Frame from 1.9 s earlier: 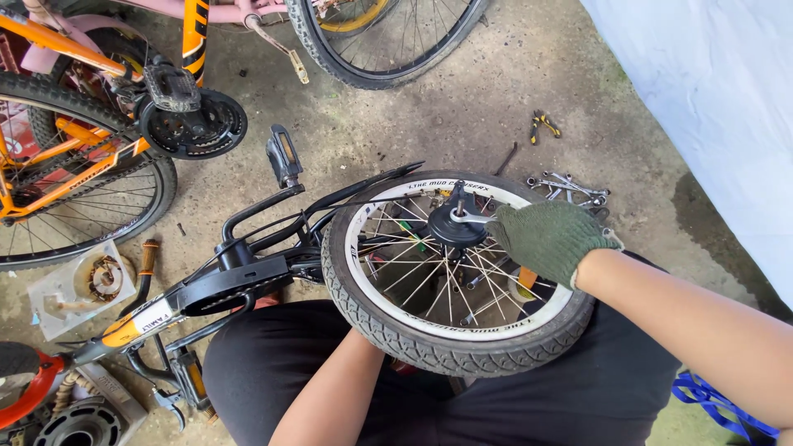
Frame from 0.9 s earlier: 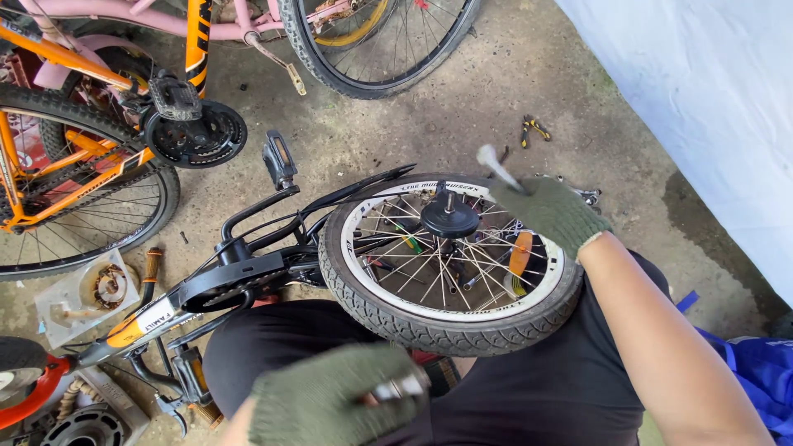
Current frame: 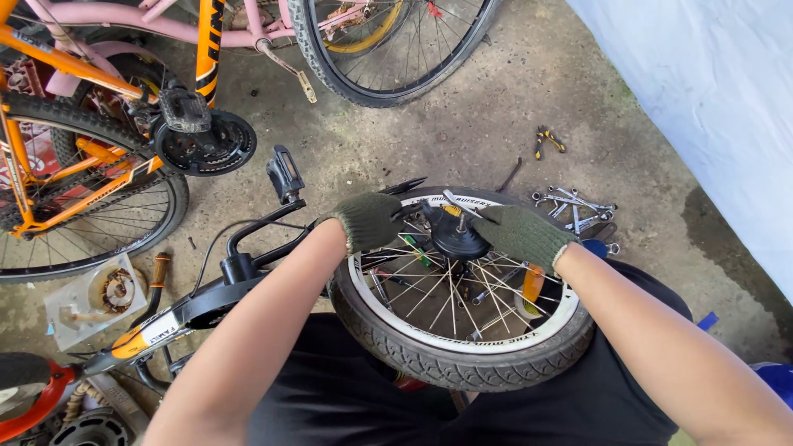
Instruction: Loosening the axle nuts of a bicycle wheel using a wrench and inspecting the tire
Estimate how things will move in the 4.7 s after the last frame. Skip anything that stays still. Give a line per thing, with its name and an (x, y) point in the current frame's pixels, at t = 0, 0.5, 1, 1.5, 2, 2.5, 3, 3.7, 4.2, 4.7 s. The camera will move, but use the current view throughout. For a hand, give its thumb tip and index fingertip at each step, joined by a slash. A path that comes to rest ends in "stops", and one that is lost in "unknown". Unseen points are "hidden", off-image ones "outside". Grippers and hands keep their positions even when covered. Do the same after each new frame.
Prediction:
small bicycle wheel with white rim: (461, 287) (456, 294) (454, 295) (436, 304) (445, 299) (443, 306) (455, 300) (446, 302) (450, 304) (452, 304)
large silver combination wrench: (478, 216) (488, 189) (504, 187) (465, 235) (456, 251) (395, 269) (355, 239) (365, 265) (369, 276) (377, 257)
red-handled pliers: (406, 212) (383, 256) (280, 198) (226, 228) (230, 255) (230, 263) (233, 263) (267, 251) (205, 256) (211, 277)
left hand: (401, 223)/(389, 223) (387, 260)/(384, 251) (294, 216)/(305, 198) (232, 242)/(236, 225) (237, 268)/(239, 260) (239, 270)/(239, 259) (242, 269)/(232, 265) (254, 264)/(261, 250) (214, 268)/(219, 259) (220, 287)/(222, 267)
right hand: (468, 224)/(472, 220) (481, 204)/(489, 204) (489, 199)/(503, 206) (447, 247)/(450, 222) (448, 272)/(444, 237) (391, 280)/(385, 248) (366, 249)/(375, 233) (379, 254)/(383, 248) (380, 268)/(375, 251) (381, 265)/(389, 258)

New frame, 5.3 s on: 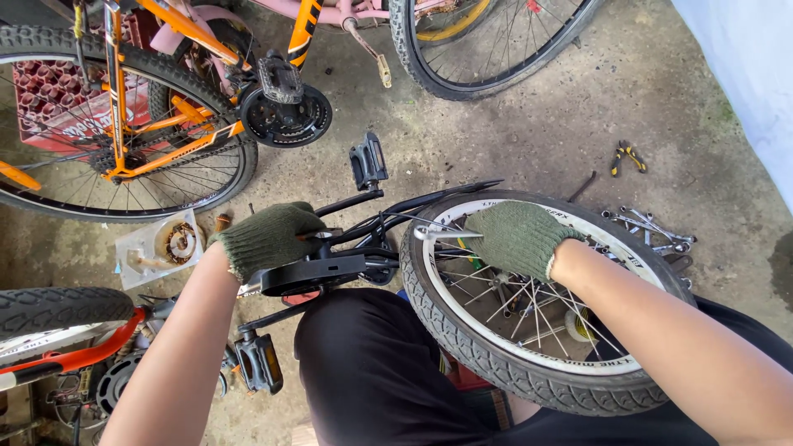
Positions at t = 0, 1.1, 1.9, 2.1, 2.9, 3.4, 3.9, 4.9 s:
small bicycle wheel with white rim: (543, 301) (537, 292) (543, 288) (543, 286) (557, 303) (577, 306) (581, 283) (568, 211)
large silver combination wrench: (462, 234) (549, 213) (579, 207) (579, 204) (642, 285) (621, 402) (645, 352) (605, 225)
red-handled pliers: (317, 234) (379, 196) (485, 242) (488, 244) (443, 229) (454, 252) (470, 245) (507, 199)
small black and orange bicycle frame: (304, 275) (315, 263) (295, 260) stops
left hand: (321, 244)/(320, 235) (377, 205)/(385, 195) (493, 254)/(501, 242) (491, 256)/(499, 243) (451, 240)/(460, 217) (455, 262)/(461, 245) (457, 261)/(494, 222) (512, 238)/(508, 202)
right hand: (471, 241)/(479, 239) (536, 231)/(541, 229) (565, 233)/(577, 208) (562, 230)/(579, 210) (641, 321)/(642, 297) (589, 408)/(605, 347) (647, 354)/(651, 308) (612, 228)/(602, 185)

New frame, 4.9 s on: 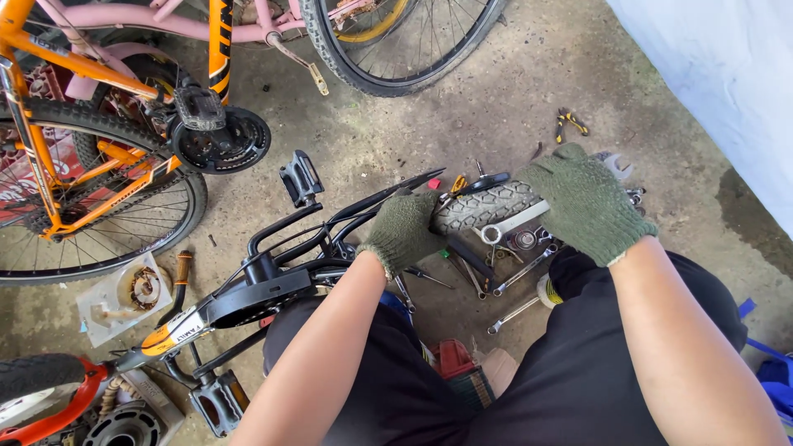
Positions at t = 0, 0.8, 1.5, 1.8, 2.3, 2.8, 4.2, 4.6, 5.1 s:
small bicycle wheel with white rim: (496, 206) (490, 190) (509, 174) (508, 166) (492, 172) (500, 176) (487, 189) stops
large silver combination wrench: (535, 212) (533, 188) (556, 175) (556, 166) (538, 176) (550, 178) (519, 194) (551, 175) (536, 150)
red-handled pliers: (441, 202) (442, 195) (470, 172) (466, 166) (443, 180) (457, 181) (430, 185) (445, 171) (439, 175)
left hand: (453, 240)/(443, 204) (454, 223)/(443, 193) (474, 203)/(465, 175) (458, 198)/(462, 168) (436, 212)/(439, 178) (462, 214)/(460, 175) (435, 224)/(438, 174) (446, 208)/(456, 162) (441, 196)/(452, 161)
right hand: (544, 213)/(525, 174) (533, 187)/(521, 147) (551, 170)/(545, 137) (561, 174)/(545, 126) (550, 179)/(523, 132) (557, 175)/(536, 130) (500, 191)/(513, 139) (543, 184)/(534, 134) (535, 158)/(514, 132)

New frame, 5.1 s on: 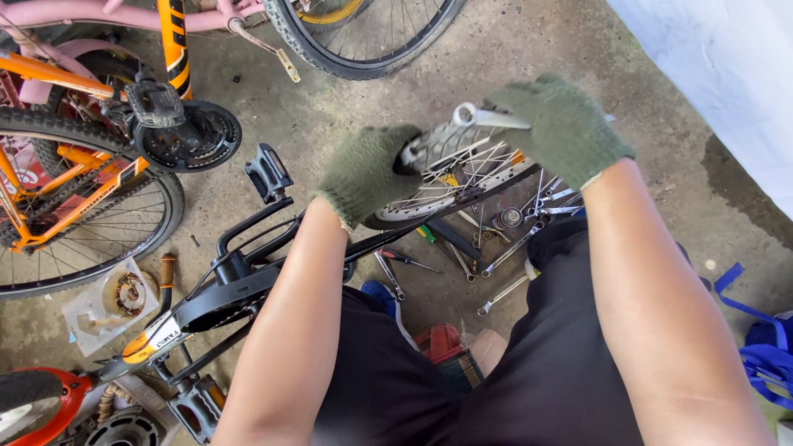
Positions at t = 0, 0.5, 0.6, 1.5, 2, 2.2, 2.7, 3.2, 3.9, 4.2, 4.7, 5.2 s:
small bicycle wheel with white rim: (458, 167) (457, 162) (458, 163) (453, 151) (446, 156) (435, 157) (405, 172) (414, 189) (426, 190) (415, 197) stops
large silver combination wrench: (511, 121) (505, 119) (504, 119) (510, 102) (496, 107) (489, 115) (445, 155) (518, 122) (494, 146) (460, 153) (384, 211) (386, 238)
red-handled pliers: (410, 155) (411, 164) (412, 165) (418, 147) (401, 156) (393, 165) (353, 198) (337, 219) (337, 218) (316, 224) (252, 184) (320, 177)
left hand: (414, 178)/(423, 139) (411, 187)/(420, 137) (411, 187)/(419, 137) (424, 164)/(429, 114) (406, 174)/(412, 120) (401, 183)/(403, 127) (365, 219)/(360, 170) (357, 232)/(339, 192) (350, 242)/(331, 204) (326, 231)/(321, 211) (259, 191)/(251, 171) (361, 219)/(326, 157)
right hand: (510, 131)/(487, 104) (502, 134)/(486, 94) (503, 132)/(484, 93) (502, 117)/(494, 81) (498, 124)/(482, 84) (489, 129)/(471, 92) (432, 166)/(425, 123) (508, 125)/(504, 153) (458, 152)/(458, 164) (446, 161)/(443, 169) (383, 210)/(392, 201) (378, 233)/(389, 225)

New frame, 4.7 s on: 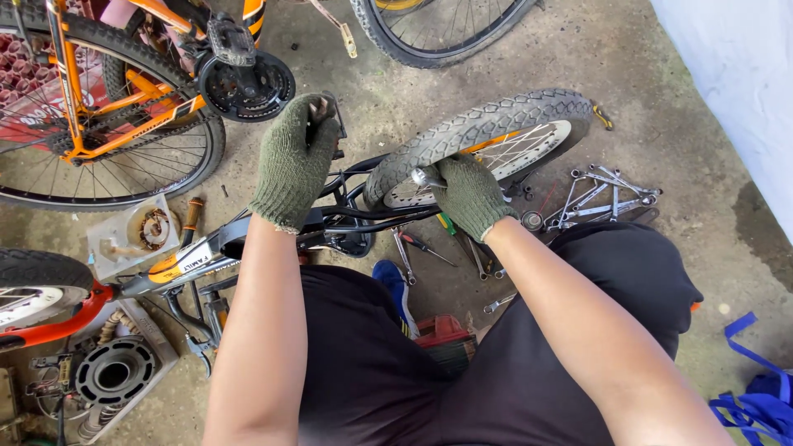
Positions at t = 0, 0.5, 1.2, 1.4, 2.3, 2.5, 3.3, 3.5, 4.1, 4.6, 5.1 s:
small bicycle wheel with white rim: (477, 151) (479, 153) (486, 177) (486, 177) (486, 177) (486, 177) (486, 177) (486, 177) (486, 177) (492, 158) (499, 145)
large silver combination wrench: (430, 180) (430, 203) (570, 185) (575, 195) (509, 258) (491, 263) (548, 262) (532, 250) hidden hidden (462, 279)
red-handled pliers: (330, 118) (395, 123) (407, 159) (450, 220) (475, 285) (479, 296) (502, 261) (489, 258) hidden hidden hidden
left hand: (334, 126)/(332, 105) (420, 173)/(402, 107) (428, 177)/(432, 160) (479, 249)/(483, 232) (492, 269)/(501, 256) (479, 266)/(491, 254) (510, 282)/(496, 255) (504, 277)/(489, 250) (466, 247)/(471, 219) (426, 190)/(423, 153) (464, 170)/(470, 109)
right hand: (430, 177)/(439, 171) (423, 197)/(432, 194) (551, 212)/(525, 185) (548, 231)/(537, 203) (506, 279)/(497, 267) (493, 276)/(495, 268) (528, 278)/(520, 260) (515, 265)/(511, 248) (463, 259)/(461, 253) (459, 257)/(462, 245) (461, 235)/(468, 235)

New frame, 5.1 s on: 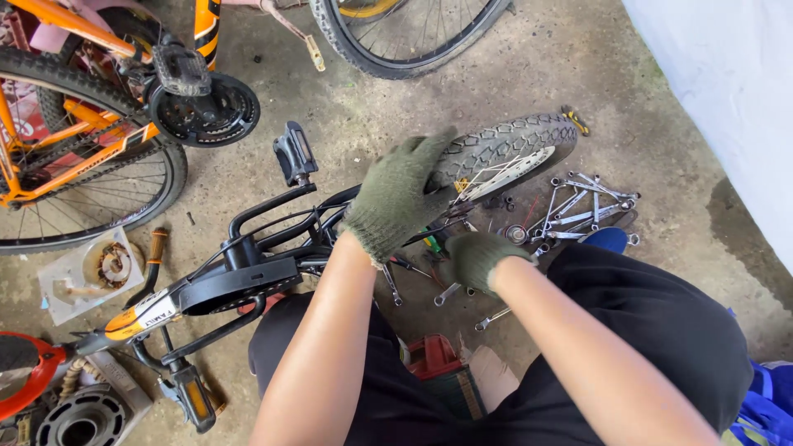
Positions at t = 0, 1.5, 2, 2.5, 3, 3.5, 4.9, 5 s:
small bicycle wheel with white rim: (483, 167) (464, 138) (465, 157) (496, 169) (487, 180) (481, 174) stops
left hand: (448, 193)/(450, 130) (428, 167)/(417, 150) (445, 170)/(436, 148) (357, 203)/(354, 187) (353, 183)/(352, 179) (344, 165)/(346, 171) (378, 204)/(365, 198) (383, 198)/(376, 194)
right hand: (449, 255)/(455, 253) (483, 136)/(492, 105) (497, 147)/(493, 123) (503, 160)/(495, 139) (504, 162)/(492, 143) (489, 159)/(481, 146) (468, 158)/(475, 146) (471, 159)/(478, 144)

